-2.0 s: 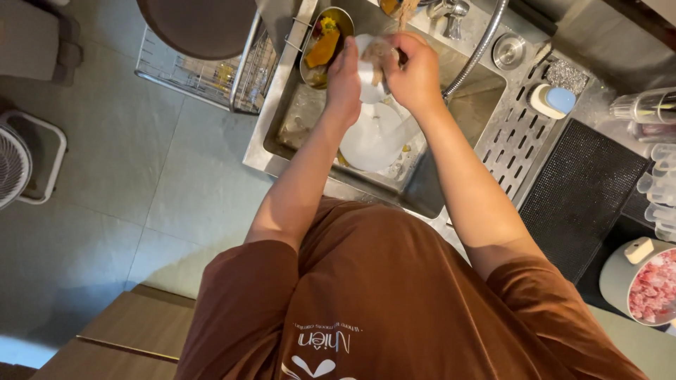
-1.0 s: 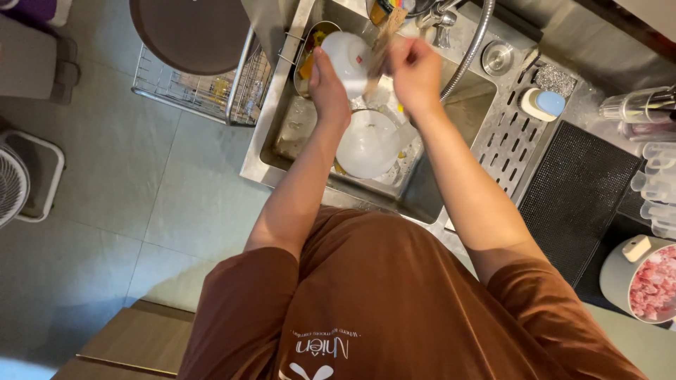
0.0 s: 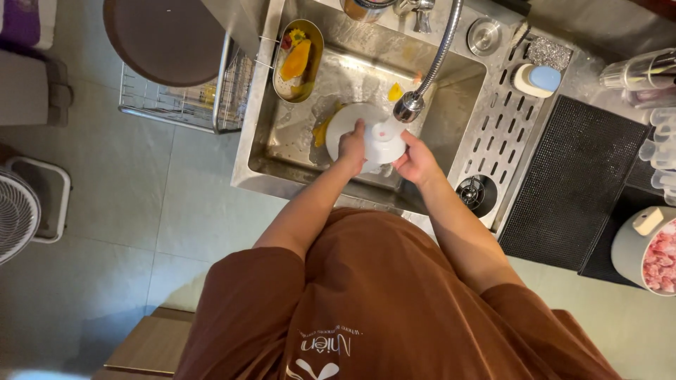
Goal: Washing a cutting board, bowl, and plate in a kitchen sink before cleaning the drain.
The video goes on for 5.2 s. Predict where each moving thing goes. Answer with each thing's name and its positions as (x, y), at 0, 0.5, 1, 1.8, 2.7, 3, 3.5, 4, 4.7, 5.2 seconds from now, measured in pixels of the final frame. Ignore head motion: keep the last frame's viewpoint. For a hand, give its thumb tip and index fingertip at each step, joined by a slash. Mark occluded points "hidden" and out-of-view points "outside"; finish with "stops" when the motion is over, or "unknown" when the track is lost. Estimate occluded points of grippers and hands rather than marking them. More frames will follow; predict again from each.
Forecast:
small white bowl: (384, 142) (392, 142) (375, 152) (369, 131) (378, 129) (475, 122) (568, 127) (541, 121) stops
white plate: (354, 131) (354, 131) (354, 131) (354, 131) (354, 131) (342, 125) (328, 120) (310, 128) (342, 129) (342, 129)
left hand: (360, 119)/(370, 129) (404, 120)/(399, 119) (374, 127)/(378, 126) (357, 136)/(353, 115) (360, 133)/(364, 117) (335, 136)/(332, 130) (321, 137)/(310, 138) (294, 138)/(302, 136) (325, 113)/(343, 118) (331, 108)/(353, 122)
right hand: (400, 130)/(390, 128) (403, 131)/(394, 139) (379, 126)/(378, 130) (383, 139)/(378, 141) (390, 141)/(389, 132) (465, 148)/(478, 124) (537, 148)/(566, 143) (511, 135)/(537, 125) (343, 159)/(341, 140) (353, 143)/(352, 131)

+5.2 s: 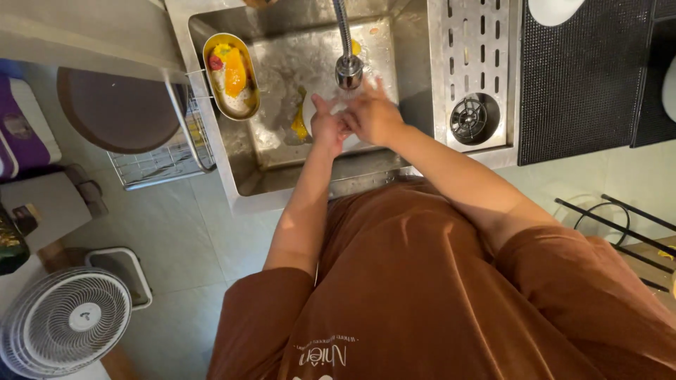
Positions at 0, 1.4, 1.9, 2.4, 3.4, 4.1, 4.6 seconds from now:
clear glass bowl: (349, 114) (382, 107) (570, 67) (579, 51) (594, 28) stops
white plate: (333, 116) (329, 105) (335, 101) (334, 103) (342, 82) (329, 95) (321, 92)
left hand: (314, 95)/(344, 97) (346, 85)/(346, 83) (333, 113)/(332, 114) (326, 121)/(333, 117) (316, 109)/(321, 104) (302, 105)/(323, 105) (308, 112)/(312, 115)
right hand: (347, 121)/(342, 109) (391, 88)/(384, 93) (596, 78)/(580, 80) (595, 61)/(586, 58) (339, 125)/(326, 103) (305, 117)/(295, 96) (366, 81)/(371, 77)

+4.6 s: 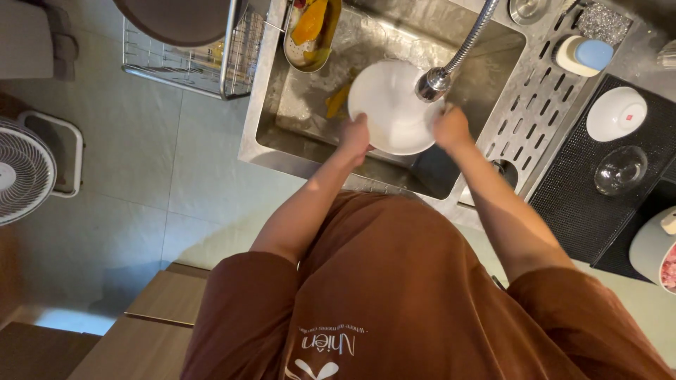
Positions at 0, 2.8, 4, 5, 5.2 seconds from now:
white plate: (397, 107) (551, 222) (496, 126) stops
yellow fruit peel piece: hidden (366, 94) (366, 94) (373, 80) (381, 69)
left hand: (363, 113)/(361, 115) (423, 5)/(437, 8) (300, 99)/(295, 108) (294, 93)/(289, 103) (294, 95)/(289, 107)
right hand: (432, 115)/(436, 112) (544, 251)/(529, 246) (375, 79)/(392, 74) (349, 82)/(356, 77) (350, 65)/(353, 62)

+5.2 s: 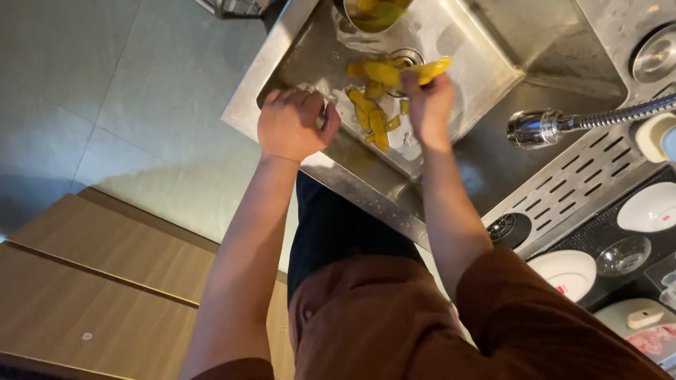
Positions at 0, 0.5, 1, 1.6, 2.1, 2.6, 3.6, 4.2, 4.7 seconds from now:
handful of yellow fruit peels: (376, 74) (376, 74) (388, 79) (395, 70) (444, 43) hidden hidden hidden hidden
bunch of yellow peel strips: (371, 116) (371, 116) (371, 116) (371, 116) (371, 116) (371, 116) (410, 104) (389, 90) (391, 77)
left hand: (329, 104)/(316, 118) (331, 100)/(317, 114) (332, 94)/(319, 109) (331, 93)/(319, 106) (330, 89)/(319, 104) (331, 90)/(318, 104) (336, 86)/(324, 102) stops
right hand: (406, 74)/(411, 71) (429, 21)/(423, 26) (353, 91)/(370, 69) (378, 99)/(392, 69) (432, 49)/(438, 40) unknown

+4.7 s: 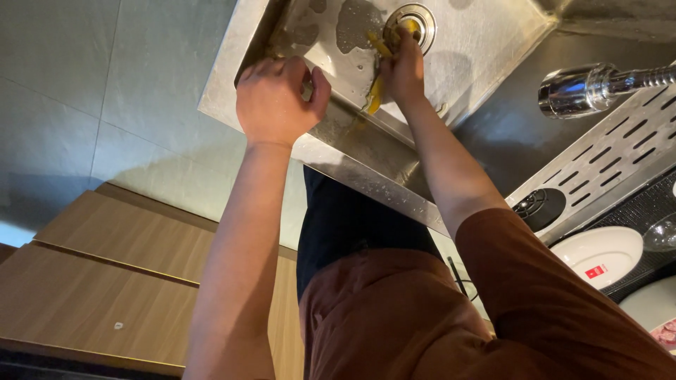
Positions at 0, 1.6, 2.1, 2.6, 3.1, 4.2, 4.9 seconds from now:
thin yellow peel strip: (375, 95) (375, 95) (375, 95) (372, 64) (368, 31) hidden hidden

